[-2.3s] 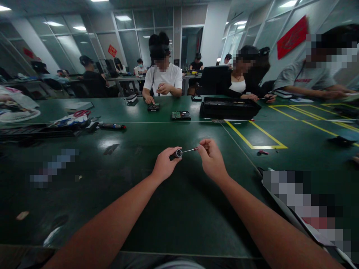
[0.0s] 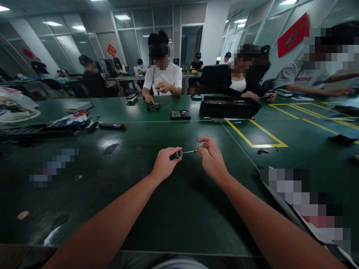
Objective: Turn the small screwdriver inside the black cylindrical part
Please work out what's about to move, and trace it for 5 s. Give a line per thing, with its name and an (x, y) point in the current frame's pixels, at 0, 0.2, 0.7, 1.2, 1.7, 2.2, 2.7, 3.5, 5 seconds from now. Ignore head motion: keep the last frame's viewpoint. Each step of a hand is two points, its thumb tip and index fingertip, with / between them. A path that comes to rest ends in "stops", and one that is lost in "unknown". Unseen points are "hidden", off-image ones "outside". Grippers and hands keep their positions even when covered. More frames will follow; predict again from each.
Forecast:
black cylindrical part with silver rim: (177, 155) (176, 154) (177, 154) (177, 154) (176, 154) (176, 154) (175, 154) (177, 154) (181, 160)
left hand: (179, 158)/(183, 149) (179, 158)/(182, 149) (180, 157)/(183, 148) (181, 158)/(183, 149) (179, 158)/(181, 149) (179, 158)/(181, 149) (178, 158)/(181, 149) (179, 157)/(182, 148) (186, 166)/(183, 163)
right hand: (201, 146)/(198, 142) (201, 143)/(199, 143) (210, 138)/(208, 144) (200, 142)/(198, 145) (194, 147)/(195, 137) (199, 142)/(193, 143) (197, 146)/(192, 143) (207, 140)/(205, 143) (196, 144)/(193, 142)

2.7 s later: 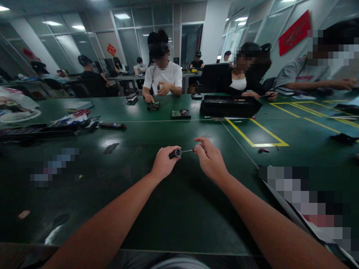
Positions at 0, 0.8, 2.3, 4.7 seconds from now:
black cylindrical part with silver rim: (176, 153) (177, 153) (181, 160) hidden
left hand: (178, 157)/(181, 148) (179, 156)/(182, 147) (186, 165)/(184, 162) unknown
right hand: (197, 145)/(192, 142) (208, 139)/(205, 143) (196, 143)/(193, 141) (194, 145)/(192, 144)

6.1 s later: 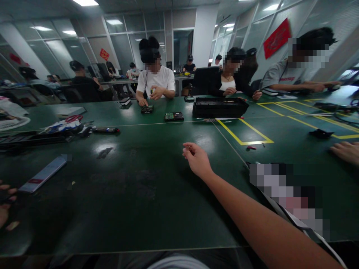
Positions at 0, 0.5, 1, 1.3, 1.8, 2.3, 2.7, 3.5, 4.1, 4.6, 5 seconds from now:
black cylindrical part with silver rim: hidden (72, 165) (147, 149) (161, 149) (164, 151) (165, 153) stops
right hand: (184, 149)/(181, 145) (183, 153)/(179, 146) (188, 160)/(176, 144) (182, 158)/(177, 142) (175, 159)/(174, 143) (181, 148)/(185, 151) (191, 146)/(188, 143) (188, 146)/(186, 145) (184, 147)/(187, 150) (187, 145)/(183, 147) (186, 146)/(183, 146)

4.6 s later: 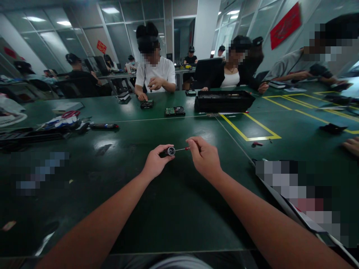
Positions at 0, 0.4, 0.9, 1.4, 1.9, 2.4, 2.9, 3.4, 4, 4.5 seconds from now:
small red-handled screwdriver: (187, 149) (187, 149) (194, 142) (190, 145) (188, 147) (188, 148) (188, 149) (185, 148) (191, 143) (188, 147)
right hand: (190, 142)/(185, 143) (189, 142)/(185, 142) (204, 133)/(200, 139) (195, 138)/(192, 140) (189, 142)/(188, 144) (191, 141)/(186, 140) (190, 142)/(186, 141) (189, 143)/(188, 141) (196, 136)/(193, 140) (188, 139)/(191, 146)

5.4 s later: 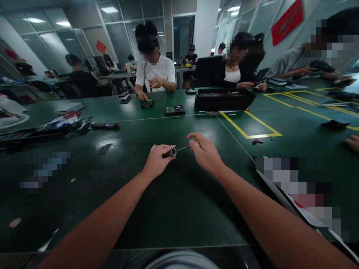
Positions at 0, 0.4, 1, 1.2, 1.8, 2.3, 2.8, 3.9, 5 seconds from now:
black cylindrical part with silver rim: (171, 153) (170, 152) (170, 151) (170, 152) (171, 151) (170, 152) (169, 152) (171, 152) (162, 148)
small red-handled screwdriver: (188, 146) (187, 147) (190, 142) (193, 143) (191, 143) (189, 144) (187, 146) (190, 142) (192, 138)
left hand: (173, 156)/(176, 147) (173, 156)/(176, 147) (173, 154)/(176, 144) (173, 154)/(176, 144) (174, 155)/(176, 144) (173, 156)/(175, 145) (172, 156)/(174, 145) (173, 155)/(177, 146) (163, 143)/(165, 140)
right hand: (190, 140)/(186, 141) (188, 142)/(185, 138) (195, 135)/(194, 139) (199, 133)/(198, 140) (193, 134)/(192, 140) (190, 142)/(187, 140) (190, 140)/(187, 138) (197, 133)/(194, 138) (193, 136)/(193, 134)

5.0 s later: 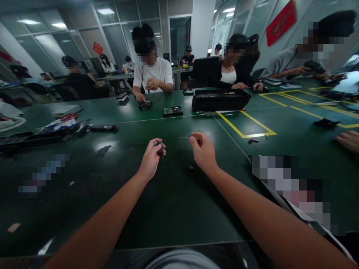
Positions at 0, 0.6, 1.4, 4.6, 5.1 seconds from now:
black cylindrical part with silver rim: (160, 149) hidden hidden hidden (118, 153)
left hand: (161, 145)/(163, 141) (192, 174)/(193, 168) (165, 152)/(166, 151) unknown
right hand: (191, 137)/(190, 134) (191, 138)/(189, 137) (190, 138)/(187, 139) (187, 140)/(185, 140) (188, 142)/(186, 136)

